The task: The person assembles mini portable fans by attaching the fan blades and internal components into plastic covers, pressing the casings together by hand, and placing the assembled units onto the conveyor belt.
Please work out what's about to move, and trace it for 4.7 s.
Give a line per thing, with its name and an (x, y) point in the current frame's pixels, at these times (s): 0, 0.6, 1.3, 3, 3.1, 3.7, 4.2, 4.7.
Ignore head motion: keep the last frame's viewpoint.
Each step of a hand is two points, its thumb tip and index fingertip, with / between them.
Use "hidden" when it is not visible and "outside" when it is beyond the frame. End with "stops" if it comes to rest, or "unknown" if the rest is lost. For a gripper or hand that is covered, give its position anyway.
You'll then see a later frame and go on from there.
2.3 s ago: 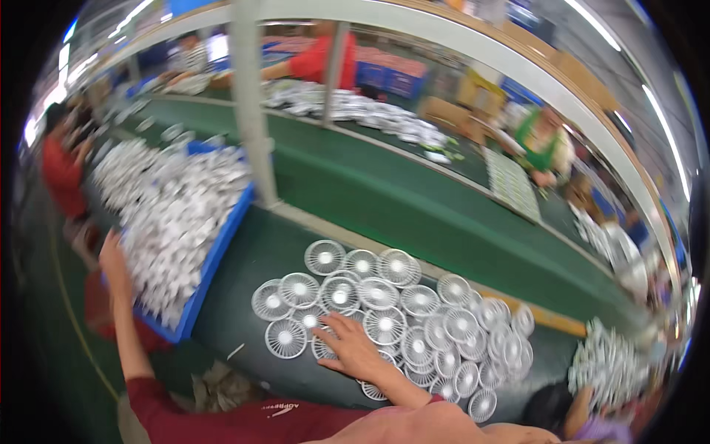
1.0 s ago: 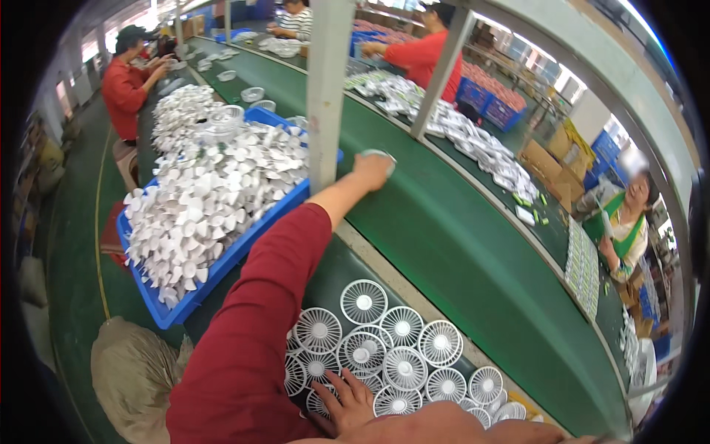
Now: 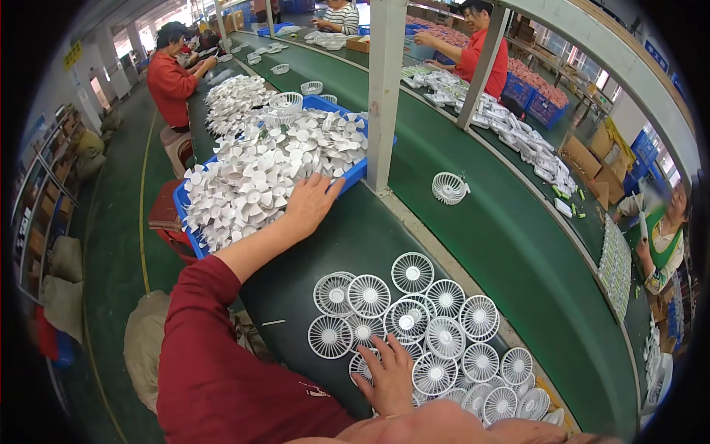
white fan housing: (449, 188) (449, 188) (449, 188) (380, 164) (362, 149) (255, 141) stops
left hand: (324, 199)/(338, 180) (300, 204)/(318, 187) (414, 186)/(425, 168) (381, 202)/(376, 190) (357, 184)/(351, 172) (316, 155)/(317, 145) (433, 169)/(435, 163) (418, 142)/(403, 123)

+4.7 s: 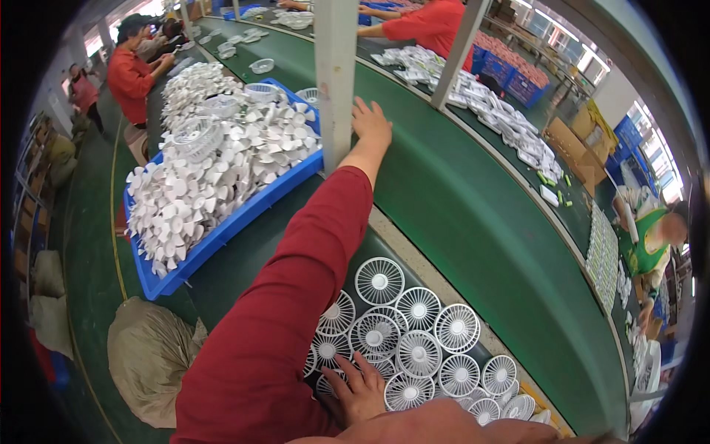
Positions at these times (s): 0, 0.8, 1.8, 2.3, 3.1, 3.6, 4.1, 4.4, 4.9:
white fan housing: (309, 98) (309, 98) (427, 162) (429, 174) (252, 96) (233, 132) stops
left hand: (386, 123)/(370, 103) (378, 121)/(375, 110) (389, 168)/(394, 162) (401, 180)/(408, 171) (272, 119)/(274, 103) outside unknown
right hand: (323, 396)/(324, 371) (322, 399)/(320, 371) (319, 394)/(318, 370) (330, 387)/(328, 366) (331, 382)/(330, 361) (317, 400)/(328, 358) (336, 384)/(330, 358) (335, 387)/(328, 358) (332, 387)/(329, 359)

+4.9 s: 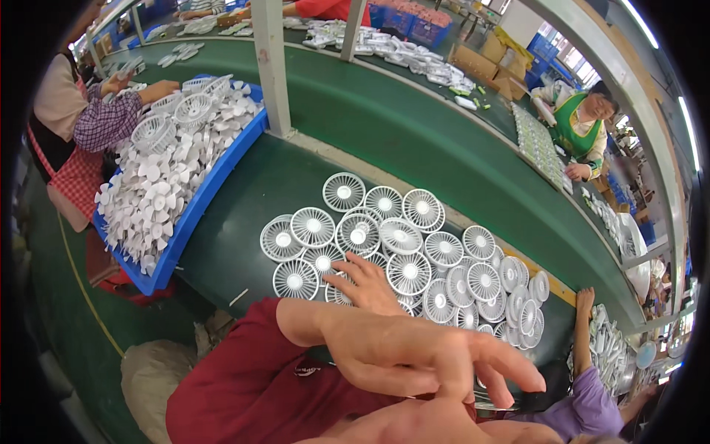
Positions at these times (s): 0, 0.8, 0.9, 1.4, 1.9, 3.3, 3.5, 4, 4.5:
left hand: (433, 397)/(462, 408) (361, 333)/(357, 322) (337, 315)/(336, 305) (341, 313)/(339, 266) (394, 380)/(407, 357) (318, 381)/(333, 330) (326, 381)/(332, 334) (340, 379)/(335, 333) (343, 406)/(376, 382)
right hand: (340, 304)/(327, 275) (337, 319)/(329, 283) (336, 314)/(331, 274) (336, 315)/(333, 269) (343, 307)/(340, 279) (301, 292)/(287, 265) (297, 289)/(282, 263) (292, 289)/(274, 262) (331, 300)/(325, 268)

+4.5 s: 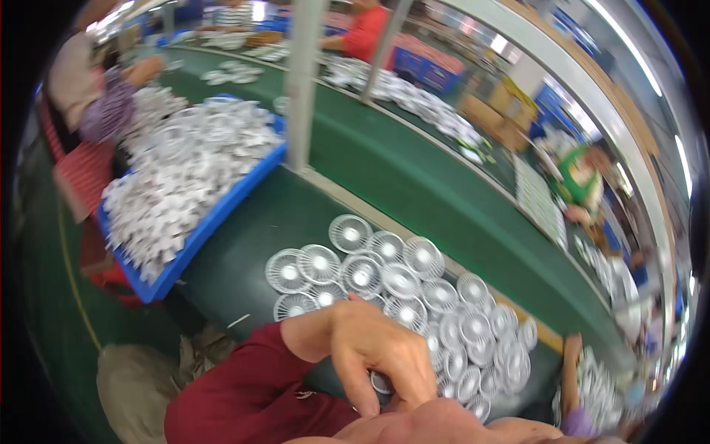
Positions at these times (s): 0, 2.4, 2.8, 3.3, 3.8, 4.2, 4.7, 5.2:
left hand: (351, 434)/(378, 415) (313, 257)/(311, 233) (303, 249)/(309, 234) (397, 342)/(411, 338) (394, 342)/(405, 340) stops
right hand: (328, 334)/(326, 304) (391, 286)/(411, 252) (388, 285)/(410, 253) (381, 284)/(401, 253) stops

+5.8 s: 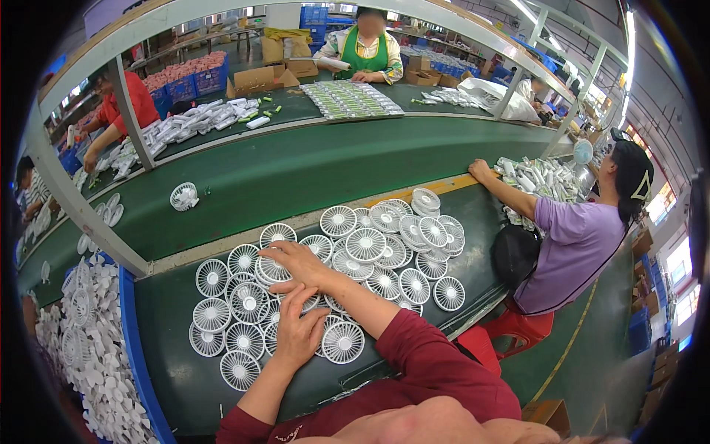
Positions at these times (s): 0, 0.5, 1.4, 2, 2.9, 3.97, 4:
white fan housing with blades: (184, 196) (184, 196) (184, 196) (216, 183) (143, 278) (143, 292) (142, 292)
white round fan grille cover: (273, 269) (263, 270) (202, 215) (206, 182) (129, 283) (135, 293) (134, 294)
right hand: (274, 288)/(260, 253) (280, 286)/(266, 250) (220, 217)/(214, 187) (217, 196)/(218, 169) (169, 260)/(167, 252) (160, 298)/(152, 262) (159, 296)/(153, 262)

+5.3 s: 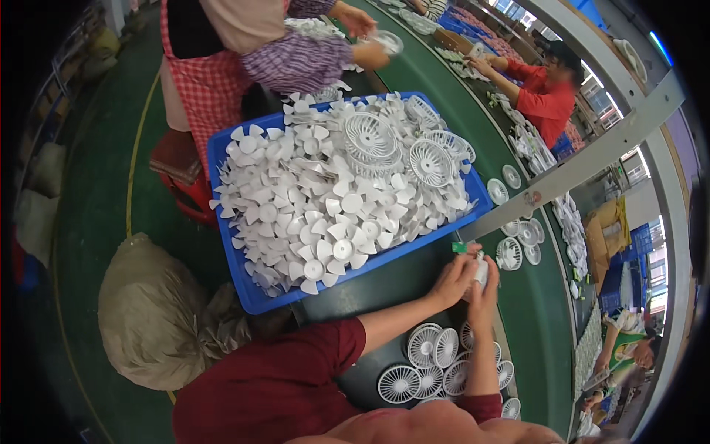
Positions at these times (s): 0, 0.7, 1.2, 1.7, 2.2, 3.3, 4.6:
white fan housing with blades: (478, 272) (551, 360) (551, 360) (551, 360) (551, 360) (551, 360) hidden
white round fan grille cover: (483, 273) (555, 359) (555, 359) (555, 359) (555, 359) (555, 359) hidden
white fan housing with blades: (508, 254) (508, 254) (508, 254) (508, 254) (518, 289) (459, 288) (536, 386)
white round fan grille cover: (485, 381) (485, 381) (485, 381) (485, 381) (485, 381) (473, 294) (537, 387)
left hand: (473, 267)/(475, 252) (476, 295)/(477, 284) (473, 298)/(472, 290) (470, 294)/(470, 285) (469, 295)/(472, 291) (453, 257)/(472, 267) (465, 285)/(471, 279)
right hand: (476, 283)/(488, 259) (499, 302)/(512, 291) (500, 303)/(513, 297) (497, 305)/(510, 299) (508, 299)/(515, 300) (479, 290)/(489, 267) (543, 364)/(556, 367)

